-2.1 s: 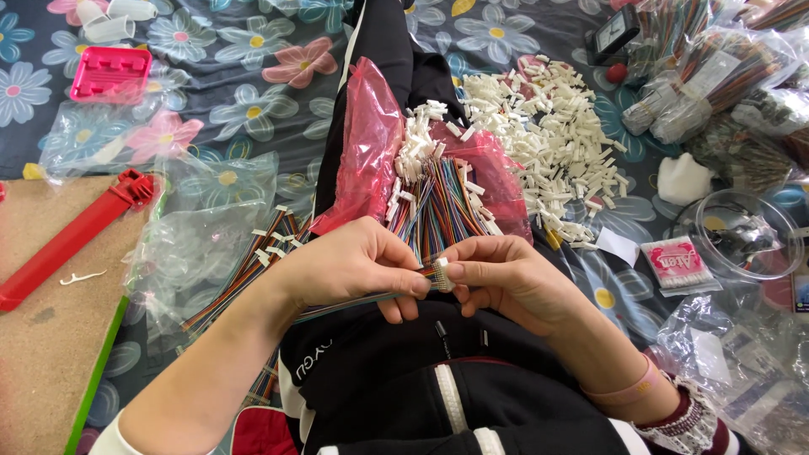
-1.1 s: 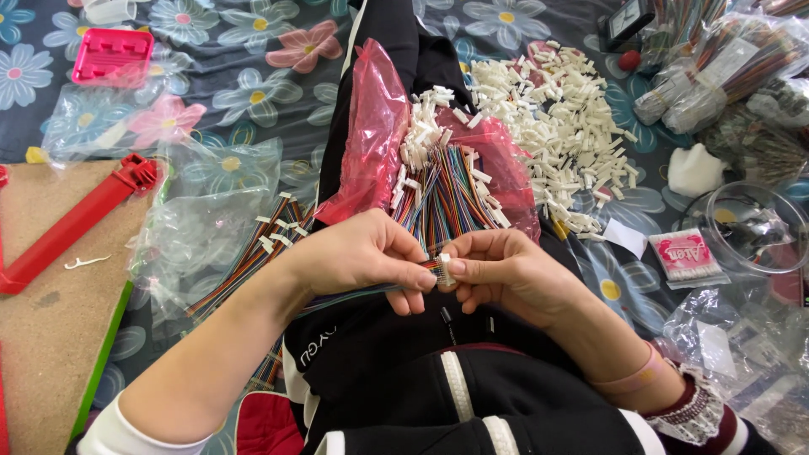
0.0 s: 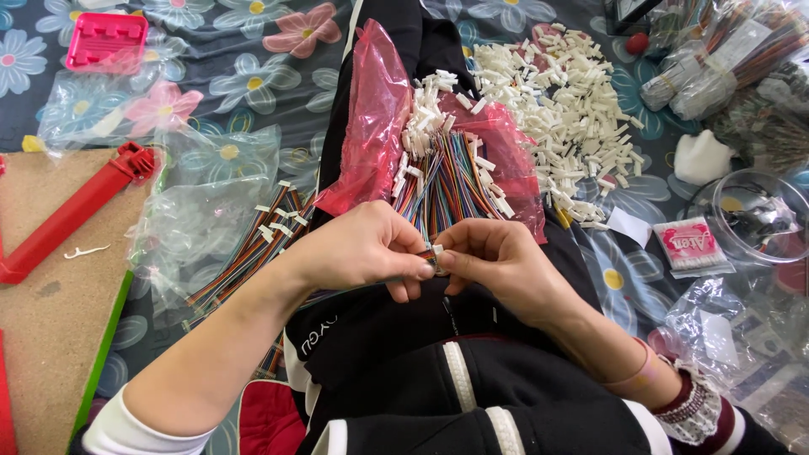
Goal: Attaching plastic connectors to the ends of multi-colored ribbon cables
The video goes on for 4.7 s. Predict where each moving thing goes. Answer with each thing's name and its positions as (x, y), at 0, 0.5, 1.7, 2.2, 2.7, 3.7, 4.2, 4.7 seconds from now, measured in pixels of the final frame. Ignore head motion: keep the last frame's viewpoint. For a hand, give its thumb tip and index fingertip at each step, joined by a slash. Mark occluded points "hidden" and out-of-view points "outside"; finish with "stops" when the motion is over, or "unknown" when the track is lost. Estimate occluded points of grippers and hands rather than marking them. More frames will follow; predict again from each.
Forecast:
rainbow ribbon cable: (358, 283) (356, 281) (404, 249) (397, 242) (375, 244) (259, 283) (250, 277) (238, 269)
white plastic connector: (437, 258) (433, 258) (446, 239) (454, 234) (451, 235) (266, 201) hidden hidden
left hand: (427, 275)/(432, 281) (418, 268)/(423, 287) (440, 258)/(445, 236) (437, 267)/(421, 270) (430, 250)/(412, 260) (275, 233)/(273, 232) (301, 222)/(301, 219) (386, 225)/(380, 221)
right hand: (437, 260)/(434, 253) (430, 261)/(427, 253) (444, 234)/(440, 236) (453, 229)/(445, 232) (453, 230)/(446, 233) (489, 191)/(480, 188) (394, 120)/(408, 109) (405, 103)/(414, 107)

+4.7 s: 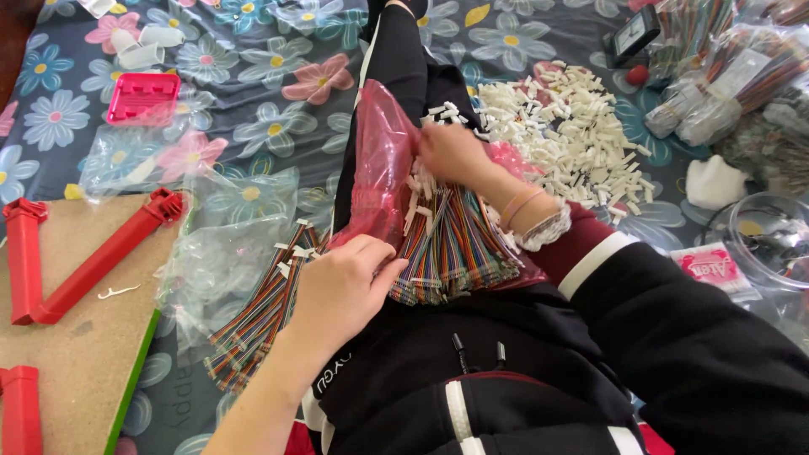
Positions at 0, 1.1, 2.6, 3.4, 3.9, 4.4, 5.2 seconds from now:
handful of white plastic connectors: hidden (493, 80) (541, 283) (503, 282) (494, 291) (519, 259) (513, 254)
rainbow ribbon cable: hidden hidden (508, 189) (442, 209) (423, 235) (403, 291) (416, 300)
left hand: (397, 264)/(392, 260) (496, 258)/(481, 231) (465, 251)/(459, 216) (467, 257)/(471, 242) (432, 210)/(442, 206) (452, 225)/(455, 228) (471, 264)/(468, 273)
right hand: (414, 144)/(423, 147) (508, 37)/(487, 49) (472, 257)/(496, 289) (455, 296)/(455, 296) (442, 304)/(447, 308) (470, 226)/(461, 234) (462, 219)/(455, 227)

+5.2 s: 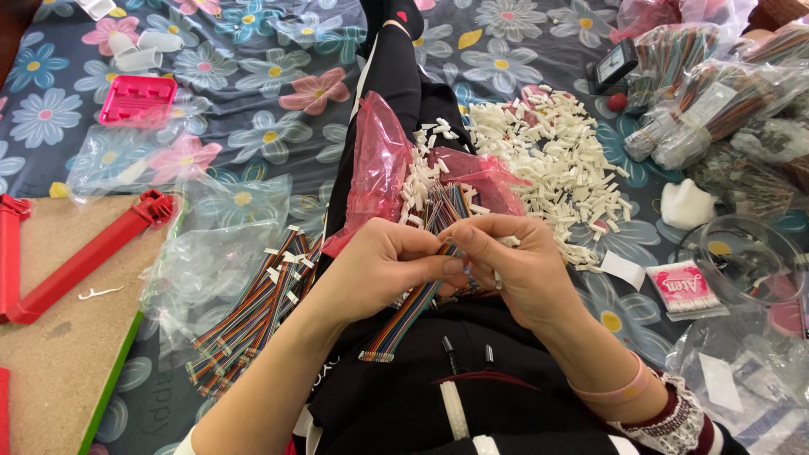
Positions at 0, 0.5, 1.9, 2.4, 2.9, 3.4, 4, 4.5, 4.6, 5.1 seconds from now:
handful of white plastic connectors: (504, 258) (507, 263) (504, 262) (480, 269) (476, 296) (480, 296) (485, 300) (484, 299) (484, 300) (475, 284)
rainbow ribbon cable: (411, 303) (412, 302) (413, 299) (372, 292) (382, 317) (377, 321) (358, 325) stops
white plastic connector: hidden hidden hidden hidden (437, 274) (445, 288) (437, 294) stops
left hand: (464, 270)/(461, 278) (463, 269)/(467, 265) (462, 258)/(465, 262) (425, 245)/(429, 253) (436, 299)/(440, 303) (432, 305)/(440, 306) (418, 316)/(424, 323) (416, 314)/(420, 320) stops
right hand: (456, 227)/(449, 235) (462, 226)/(452, 241) (458, 228)/(453, 227) (474, 251)/(445, 239) (445, 278)/(428, 264) (441, 290)/(430, 275) (446, 300)/(438, 295) (443, 300)/(433, 289) (441, 300)/(433, 290) (431, 293)/(431, 286)

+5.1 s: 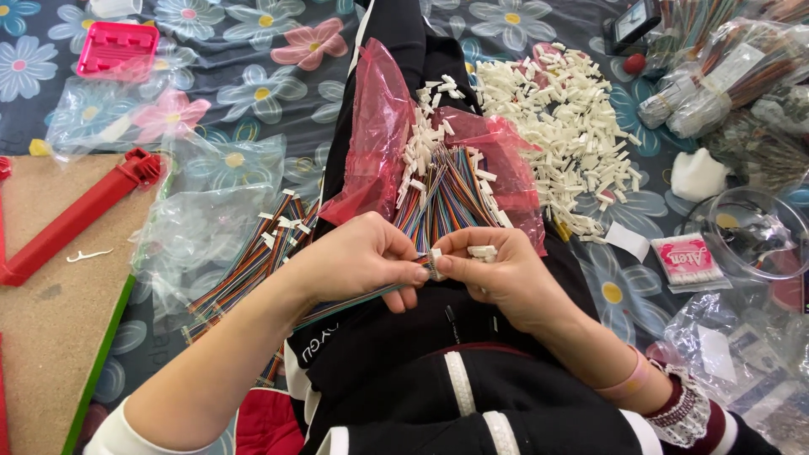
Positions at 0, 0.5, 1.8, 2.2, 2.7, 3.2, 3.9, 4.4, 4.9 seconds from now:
handful of white plastic connectors: (483, 254) (472, 264) (559, 229) (557, 234) (551, 262) (526, 267) (489, 276) (511, 254) (513, 227)
rainbow ribbon cable: (358, 298) (353, 295) (269, 282) (269, 282) hidden hidden hidden hidden hidden
white plastic connector: (436, 262) (427, 266) (279, 217) hidden hidden hidden hidden hidden hidden
rainbow ribbon cable: hidden hidden hidden hidden (479, 201) (445, 203) (416, 210) (416, 286) (419, 291)
left hand: (421, 278)/(425, 287) (407, 276)/(416, 291) (283, 219)/(270, 189) (493, 237)/(495, 225) (479, 228)/(489, 218) (479, 248)/(487, 236) (415, 171)/(429, 167) (466, 245)/(471, 245) (477, 239)/(481, 248)
right hand: (436, 263)/(435, 255) (426, 268)/(425, 256) (555, 170)/(521, 194) (513, 229)/(512, 217) (533, 208)/(502, 246) (469, 267)/(462, 267) (445, 277)/(445, 283) (475, 201)/(459, 222) (451, 205)/(445, 210)

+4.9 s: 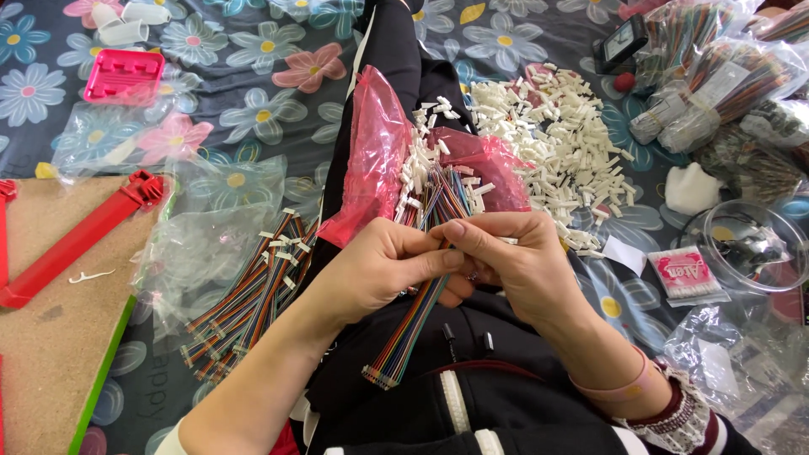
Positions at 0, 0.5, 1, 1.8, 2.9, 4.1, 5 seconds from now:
handful of white plastic connectors: (506, 246) (506, 270) (506, 276) (489, 265) hidden (487, 270) (487, 275)
rainbow ribbon cable: (415, 311) (404, 310) (403, 309) (390, 285) (381, 321) (363, 310) (362, 315)
white plastic connector: hidden hidden hidden hidden (428, 271) (443, 277) (441, 283)
left hand: (470, 259)/(475, 267) (462, 259)/(460, 271) (455, 259)/(456, 270) (431, 226)/(440, 231) (441, 305)/(448, 307) (428, 297)/(431, 305) (427, 301)/(431, 307)
right hand: (445, 226)/(439, 230) (472, 215)/(453, 232) (473, 219)/(463, 257) (496, 205)/(436, 219) (435, 281)/(427, 277) (453, 286)/(442, 272) (445, 286)/(445, 279)

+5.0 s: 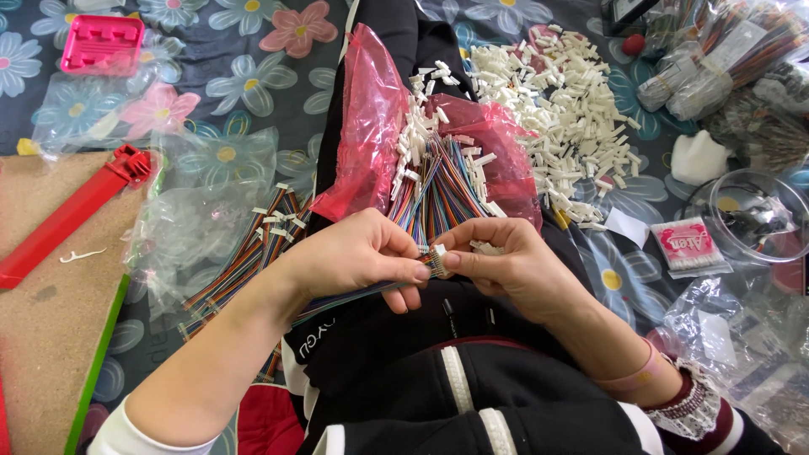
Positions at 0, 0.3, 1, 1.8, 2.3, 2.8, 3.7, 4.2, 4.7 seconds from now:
rainbow ribbon cable: (358, 292) (355, 290) (356, 276) (360, 254) (353, 242) (349, 238) (366, 251) (362, 257) (272, 290)
white plastic connector: (440, 258) (439, 260) (434, 252) (438, 237) (444, 233) (444, 232) (437, 237) (438, 235) (331, 199)
left hand: (425, 276)/(430, 282) (423, 279)/(427, 281) (415, 264)/(424, 280) (427, 256)/(418, 275) (424, 242)/(424, 237) (425, 242)/(442, 222) (413, 253)/(415, 254) (422, 250)/(417, 255) (323, 222)/(330, 214)
right hand: (444, 261)/(444, 253) (436, 265)/(437, 252) (434, 253)/(436, 244) (439, 238)/(438, 232) (448, 235)/(441, 231) (446, 235)/(447, 236) (435, 237)/(437, 230) (437, 236)/(436, 232) (503, 180)/(496, 190)

